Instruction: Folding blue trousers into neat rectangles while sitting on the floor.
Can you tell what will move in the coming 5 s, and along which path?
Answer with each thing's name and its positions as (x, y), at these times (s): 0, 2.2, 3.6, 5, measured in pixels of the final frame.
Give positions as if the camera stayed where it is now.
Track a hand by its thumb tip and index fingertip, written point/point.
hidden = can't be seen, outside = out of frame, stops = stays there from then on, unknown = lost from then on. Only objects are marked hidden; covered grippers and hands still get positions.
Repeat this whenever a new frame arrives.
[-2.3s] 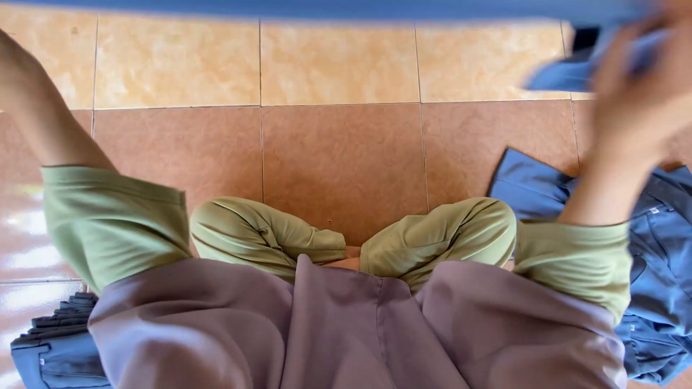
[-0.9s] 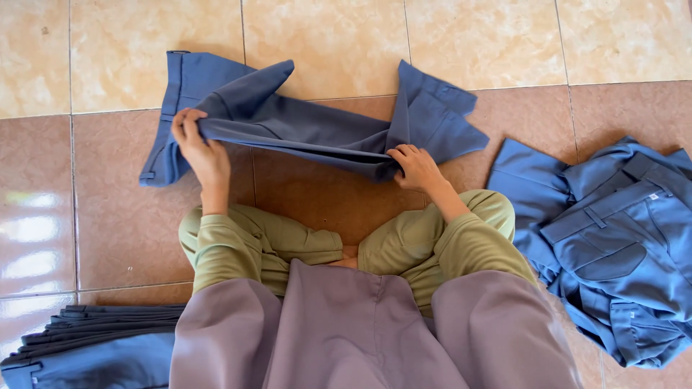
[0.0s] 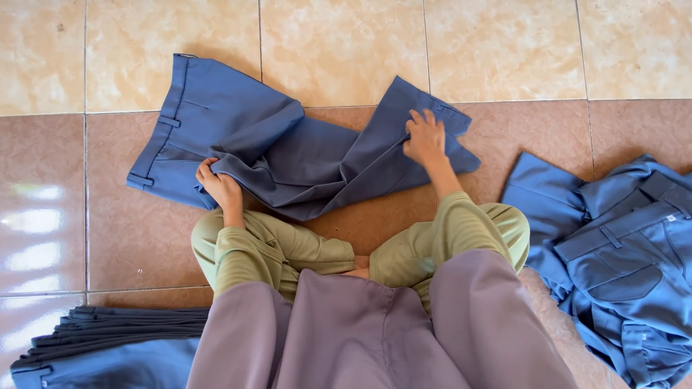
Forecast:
blue trousers: (297, 153) (298, 81) (276, 122) (285, 124)
left hand: (217, 173)/(218, 162) (88, 118)/(45, 121) (256, 170)/(254, 168) (292, 177)/(282, 165)
right hand: (410, 140)/(410, 132) (537, 104)/(548, 96) (470, 161)/(486, 158) (461, 149)/(477, 137)

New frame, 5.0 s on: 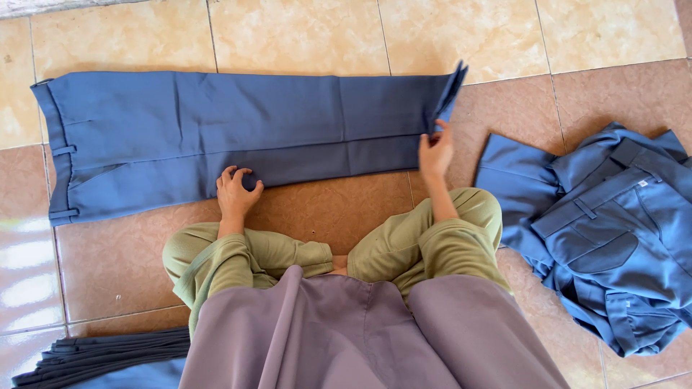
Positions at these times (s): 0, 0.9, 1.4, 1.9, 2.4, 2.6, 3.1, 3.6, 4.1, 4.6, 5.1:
blue trousers: (243, 132) (228, 135) (224, 134) (251, 135) (247, 133) (239, 134) (235, 134) (309, 139) (294, 142) (288, 141) (285, 143)
left hand: (260, 183)/(249, 173) (354, 155)/(350, 159) (325, 161)/(322, 159) (368, 163)/(361, 157) (301, 159)/(295, 155) (273, 165)/(267, 162) (250, 175)/(244, 173) (336, 186)/(318, 167) (348, 154)/(347, 157) (330, 163)/(327, 159) (325, 171)/(316, 169)
right hand: (424, 135)/(437, 121) (364, 164)/(369, 165) (388, 150)/(406, 145) (430, 139)/(433, 138) (398, 142)/(406, 142) (386, 148)/(394, 142) (370, 157)/(379, 149) (456, 138)/(453, 129) (378, 150)/(377, 133) (369, 155)/(375, 143) (383, 150)/(388, 146)

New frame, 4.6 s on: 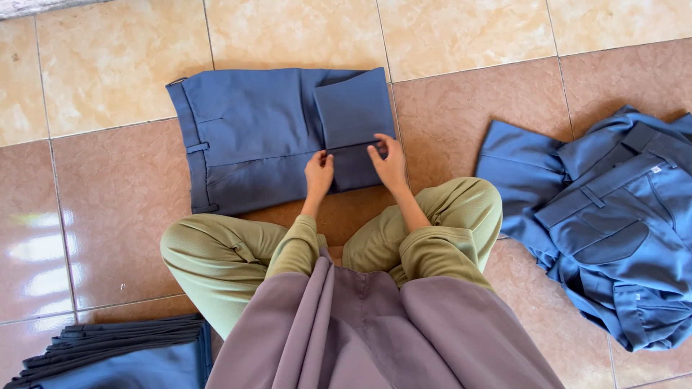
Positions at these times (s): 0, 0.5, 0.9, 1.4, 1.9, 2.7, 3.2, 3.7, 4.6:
blue trousers: (287, 135) (284, 137) (332, 133) (313, 133) (316, 136) (336, 68) (325, 117) (323, 124) (329, 125)
left hand: (330, 156)/(327, 152) (326, 165)/(317, 162) (361, 163)/(356, 159) (256, 172)/(250, 169) (252, 178)/(247, 173) (261, 175)/(261, 171) (273, 175)/(268, 173) (289, 190)/(283, 188) (282, 179)/(272, 176)
right hand: (369, 147)/(375, 136) (384, 142)/(389, 138) (425, 142)/(436, 142) (390, 144)/(399, 142) (372, 159)/(374, 142) (332, 61)/(316, 32) (347, 181)/(331, 168) (355, 177)/(348, 155) (391, 155)/(403, 154)

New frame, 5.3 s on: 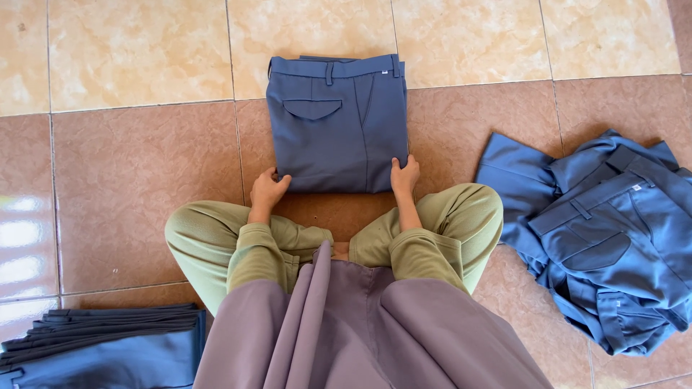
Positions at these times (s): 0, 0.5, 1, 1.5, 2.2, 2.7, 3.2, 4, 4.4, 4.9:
blue trousers: (338, 125) (336, 138) (340, 142) (343, 149) (33, 368) outside outside outside outside outside
left hand: (290, 177)/(281, 172) (300, 190)/(282, 195) (313, 151)/(299, 162) (311, 146)/(306, 154) outside outside outside outside outside (109, 247)/(68, 243)
right hand: (395, 159)/(402, 160) (395, 156)/(402, 163) (388, 144)/(393, 149) (392, 140)/(395, 140) (96, 305)/(104, 266) (127, 369)/(149, 342) outside outside outside (128, 258)/(83, 229)

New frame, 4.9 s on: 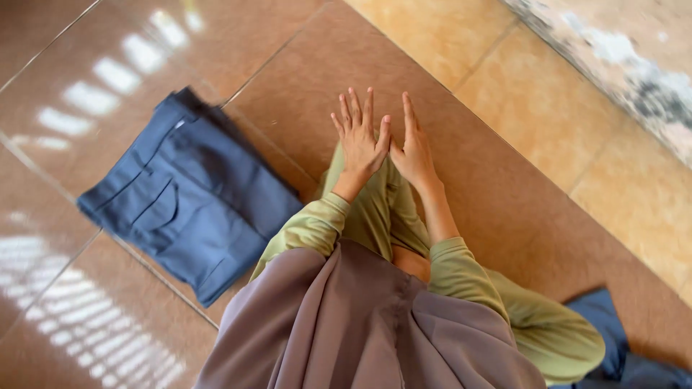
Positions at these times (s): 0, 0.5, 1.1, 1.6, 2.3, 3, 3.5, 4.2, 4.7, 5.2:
blue trousers: outside outside outside outside (552, 369) (554, 359) (563, 255) (484, 171) (487, 169) (497, 172)
left hand: (389, 119)/(371, 90) (543, 184)/(543, 150) (633, 388)/(647, 364) (583, 350)/(570, 359) (541, 365)/(543, 361) (543, 388)/(529, 379) (528, 311)/(517, 298) (480, 242)/(467, 225) (454, 238)/(444, 222) (463, 181)/(481, 162)
right hand: (389, 137)/(404, 94) (541, 192)/(593, 181) (616, 379)/outside outside outside outside (633, 333)/(674, 322) (491, 233)/(489, 223) (520, 258)/(533, 248) (520, 273)/(555, 258)

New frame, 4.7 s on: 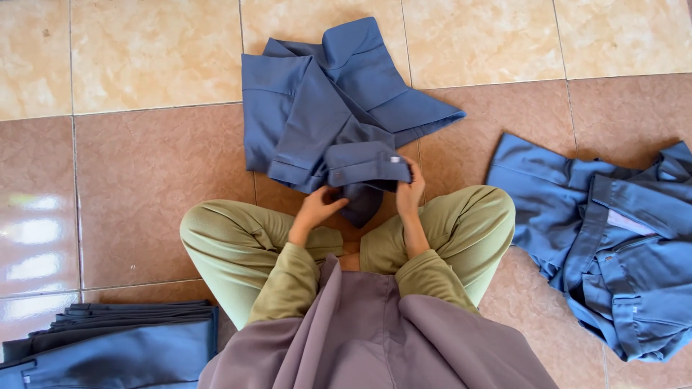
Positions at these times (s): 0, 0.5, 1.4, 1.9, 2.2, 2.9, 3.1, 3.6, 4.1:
blue trousers: (335, 117) (335, 121) (330, 139) (301, 153) (299, 144) (293, 186) (285, 205) (268, 199) (362, 6)
left hand: (348, 201)/(337, 192) (297, 164)/(291, 140) (324, 190)/(309, 148) (268, 216)/(299, 203) (234, 229)/(261, 219) (207, 259)/(224, 259) (139, 278)/(124, 270) (23, 214)/outside outside/(1, 25)
right hand: (400, 170)/(398, 155) (401, 187)/(409, 153) (346, 215)/(338, 160) (358, 165)/(356, 160) (358, 167)/(340, 132) (323, 198)/(322, 191) (350, 204)/(353, 196) (405, 147)/(399, 143) outside/(595, 2)

